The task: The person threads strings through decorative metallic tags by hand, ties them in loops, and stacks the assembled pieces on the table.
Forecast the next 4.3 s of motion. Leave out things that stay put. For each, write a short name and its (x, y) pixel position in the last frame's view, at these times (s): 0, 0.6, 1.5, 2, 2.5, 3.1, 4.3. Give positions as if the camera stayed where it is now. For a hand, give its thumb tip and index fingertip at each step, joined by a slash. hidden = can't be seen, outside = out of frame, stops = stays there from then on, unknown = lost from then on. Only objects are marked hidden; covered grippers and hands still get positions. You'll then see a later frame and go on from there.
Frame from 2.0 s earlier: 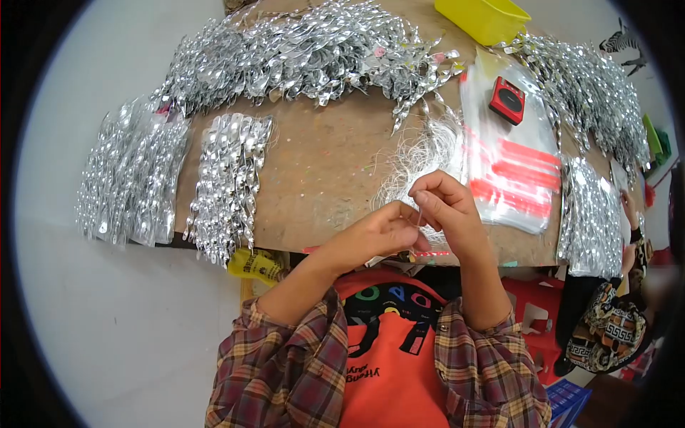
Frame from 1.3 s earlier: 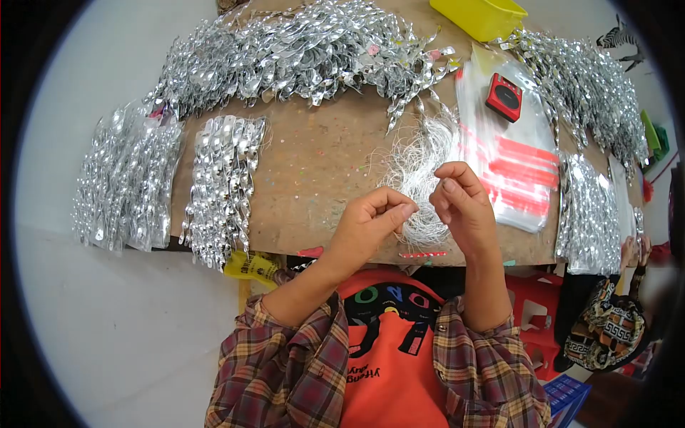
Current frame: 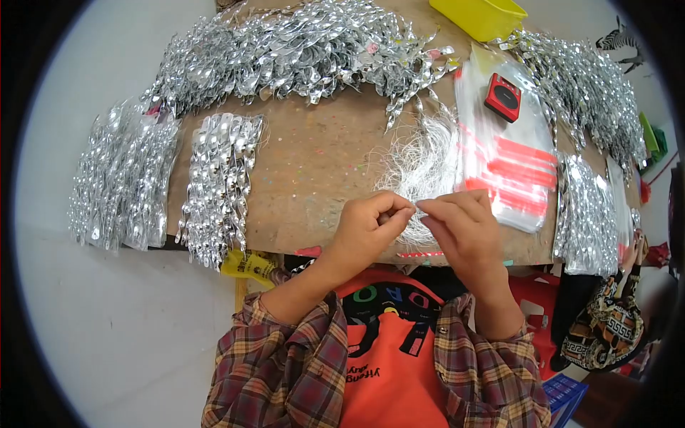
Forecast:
silver twisted metallic tag: (383, 219) (381, 219) (407, 206) (379, 227) (403, 206) (406, 210) (329, 162)
left hand: (408, 214)/(411, 211) (403, 212)/(405, 207) (396, 207)/(403, 202) (399, 214)/(399, 207) (395, 204)/(400, 205) (401, 209)/(404, 206) (316, 211)/(318, 194)
right hand: (435, 213)/(433, 202) (443, 205)/(441, 191) (415, 207)/(413, 202) (415, 209)/(416, 200) (417, 210)/(415, 204) (418, 211)/(420, 208) (506, 183)/(498, 167)

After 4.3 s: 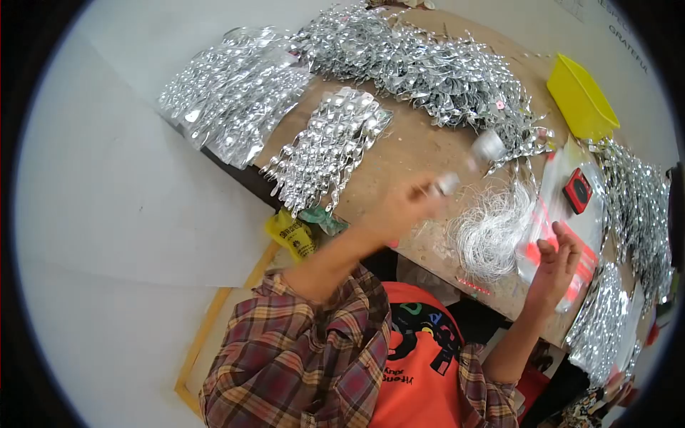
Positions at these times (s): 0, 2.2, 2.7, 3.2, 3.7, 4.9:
left hand: (437, 202)/(440, 192) (436, 396)/(448, 414) (483, 412)/(473, 411) unknown
right hand: (566, 246)/(564, 233) (511, 268)/(513, 262) (512, 270)/(515, 263) unknown

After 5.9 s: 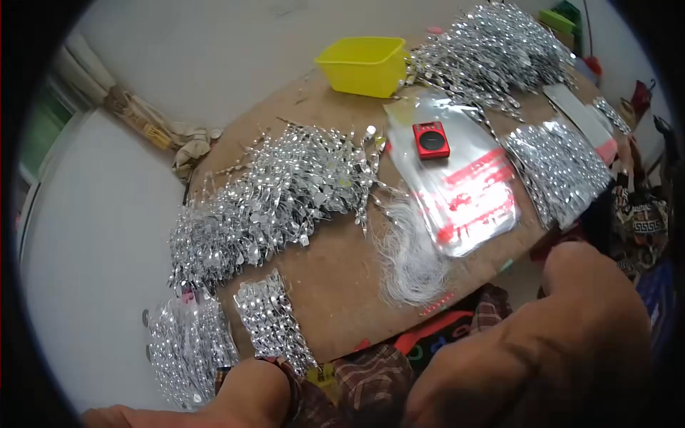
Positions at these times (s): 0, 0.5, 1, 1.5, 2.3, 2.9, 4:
right hand: (385, 301)/(406, 247) (431, 329)/(457, 312) (442, 332)/(462, 321) (465, 345)/(476, 336) (497, 341)/(499, 335) (530, 374)/(527, 367) (547, 395)/(532, 397)

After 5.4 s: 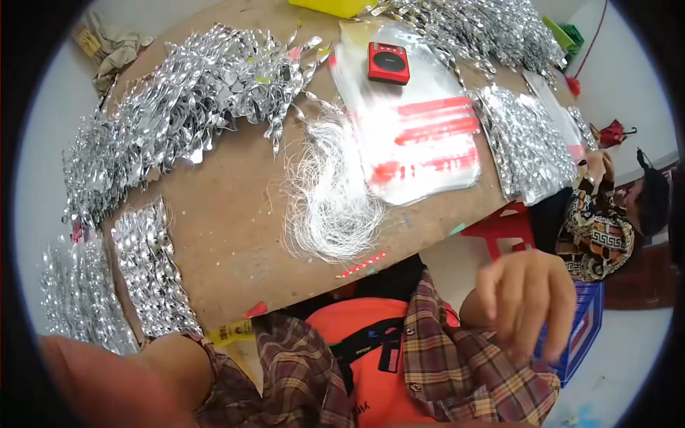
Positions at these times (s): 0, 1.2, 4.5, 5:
right hand: (560, 340)/(547, 357) (397, 294)/(375, 287) unknown

